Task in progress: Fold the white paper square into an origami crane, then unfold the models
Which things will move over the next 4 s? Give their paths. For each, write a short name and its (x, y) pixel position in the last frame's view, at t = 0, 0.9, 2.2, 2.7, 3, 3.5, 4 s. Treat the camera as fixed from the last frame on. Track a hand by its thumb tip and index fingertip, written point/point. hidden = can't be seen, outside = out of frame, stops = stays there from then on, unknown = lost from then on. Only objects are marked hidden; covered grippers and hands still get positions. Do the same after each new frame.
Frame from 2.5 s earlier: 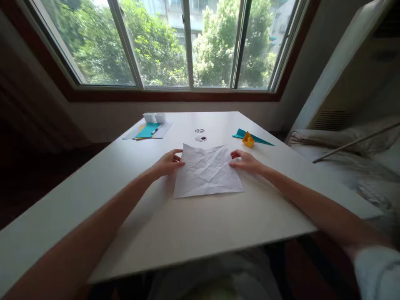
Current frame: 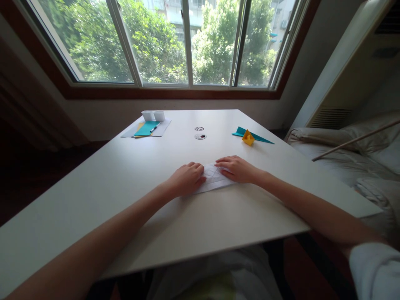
creased white paper square: (209, 177) (212, 179) (206, 179) (207, 174) (211, 176) (217, 172) (212, 174)
left hand: (206, 178)/(204, 176) (208, 181)/(210, 170) (194, 181)/(189, 173) (193, 173)/(193, 164) (184, 151)/(190, 163) (191, 176)/(190, 158) (189, 176)/(189, 166)
right hand: (221, 171)/(214, 166) (219, 182)/(218, 165) (226, 196)/(214, 167) (225, 177)/(224, 180) (229, 160)/(224, 160) (237, 150)/(236, 150) (229, 168)/(224, 163)

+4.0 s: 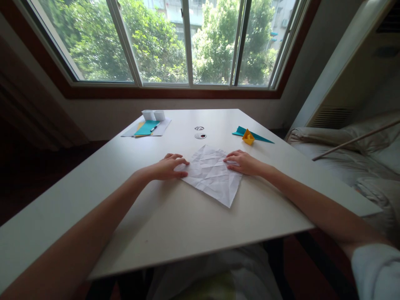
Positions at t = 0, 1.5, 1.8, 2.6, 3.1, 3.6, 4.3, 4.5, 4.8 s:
creased white paper square: (211, 172) (212, 175) (210, 170) (211, 178) (211, 178) (210, 178) (208, 165) (208, 160) (213, 154)
left hand: (187, 174)/(188, 165) (186, 170)/(187, 164) (185, 168)/(184, 166) (179, 169)/(184, 168) (195, 172)/(200, 169) (211, 189)/(209, 170) (194, 176)/(197, 168) (195, 169)/(196, 170) (194, 162)/(194, 161)
right hand: (228, 167)/(224, 162) (236, 169)/(237, 164) (236, 161)/(239, 159) (240, 161)/(233, 164) (232, 168)/(231, 167) (214, 207)/(209, 173) (224, 175)/(218, 168) (222, 174)/(219, 165) (233, 148)/(233, 149)

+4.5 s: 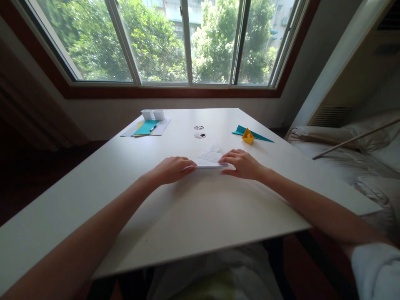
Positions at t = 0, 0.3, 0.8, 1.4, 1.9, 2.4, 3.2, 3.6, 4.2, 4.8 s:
creased white paper square: (209, 160) (213, 154) (244, 160) (232, 165) (233, 164) (233, 165) (232, 165) (232, 166) (233, 167) (230, 172)
left hand: (196, 169)/(197, 170) (195, 162)/(194, 160) (193, 146)/(193, 146) (197, 158)/(195, 155) (195, 158)/(193, 153) (195, 156)/(193, 150) (194, 156)/(192, 150) (194, 157)/(193, 150) (198, 161)/(197, 156) (196, 165)/(199, 160)
right hand: (223, 173)/(219, 164) (233, 148)/(234, 148) (246, 131)/(243, 135) (237, 142)/(237, 144) (238, 141)/(237, 142) (239, 142)/(238, 142) (239, 143)/(236, 140) (238, 145)/(235, 140) (238, 145)/(235, 141) (233, 151)/(231, 149)

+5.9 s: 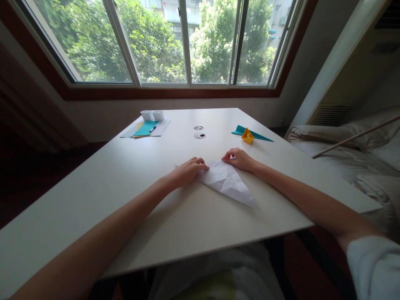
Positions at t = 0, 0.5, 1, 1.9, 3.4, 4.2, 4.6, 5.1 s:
left hand: (198, 169)/(210, 171) (212, 171)/(221, 170) (237, 188)/(243, 178) (266, 228)/(266, 195) (195, 170)/(191, 165) (203, 175)/(196, 163) (210, 178)/(214, 178) (224, 186)/(226, 181)

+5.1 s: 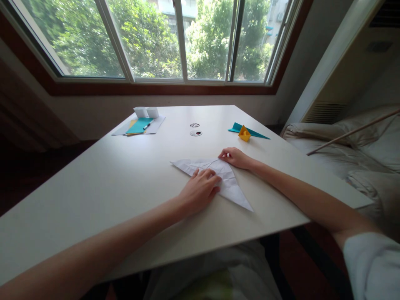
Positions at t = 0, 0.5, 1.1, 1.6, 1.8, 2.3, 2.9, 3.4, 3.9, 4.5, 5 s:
creased white paper square: (220, 177) (219, 176) (216, 174) (214, 171) (209, 164) (204, 161) (207, 162) (207, 160) (196, 159) (206, 170) (205, 168)
left hand: (219, 187)/(222, 181) (240, 202)/(230, 180) (252, 212)/(236, 177) (253, 209)/(238, 176) (225, 201)/(220, 179) (190, 185)/(193, 171) (187, 183)/(195, 169) (191, 167)/(194, 163) (178, 166)/(177, 142) (189, 173)/(193, 172) (180, 169)/(176, 162)
right hand: (222, 158)/(220, 158) (222, 158)/(220, 158) (222, 158)/(220, 158) (225, 158)/(222, 157) (227, 157)/(225, 156) (226, 154)/(224, 153) (225, 150)/(220, 149) (222, 153)/(222, 147) (222, 168)/(214, 167) (227, 161)/(222, 161) (228, 161)/(226, 153)

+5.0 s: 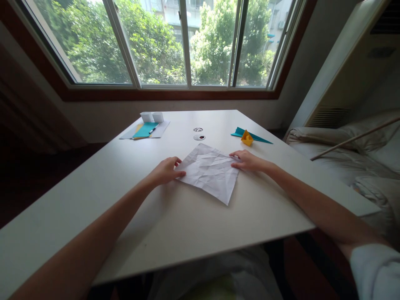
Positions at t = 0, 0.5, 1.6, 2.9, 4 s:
creased white paper square: (209, 171) (210, 169) (210, 177) (206, 172) (230, 154)
left hand: (186, 172)/(182, 165) (185, 168)/(184, 166) (179, 168)/(179, 170) (197, 190)/(200, 173) (190, 154)/(188, 153)
right hand: (231, 165)/(229, 157) (234, 167)/(232, 161) (240, 164)/(235, 167) (217, 186)/(214, 186) (240, 137)/(238, 135)

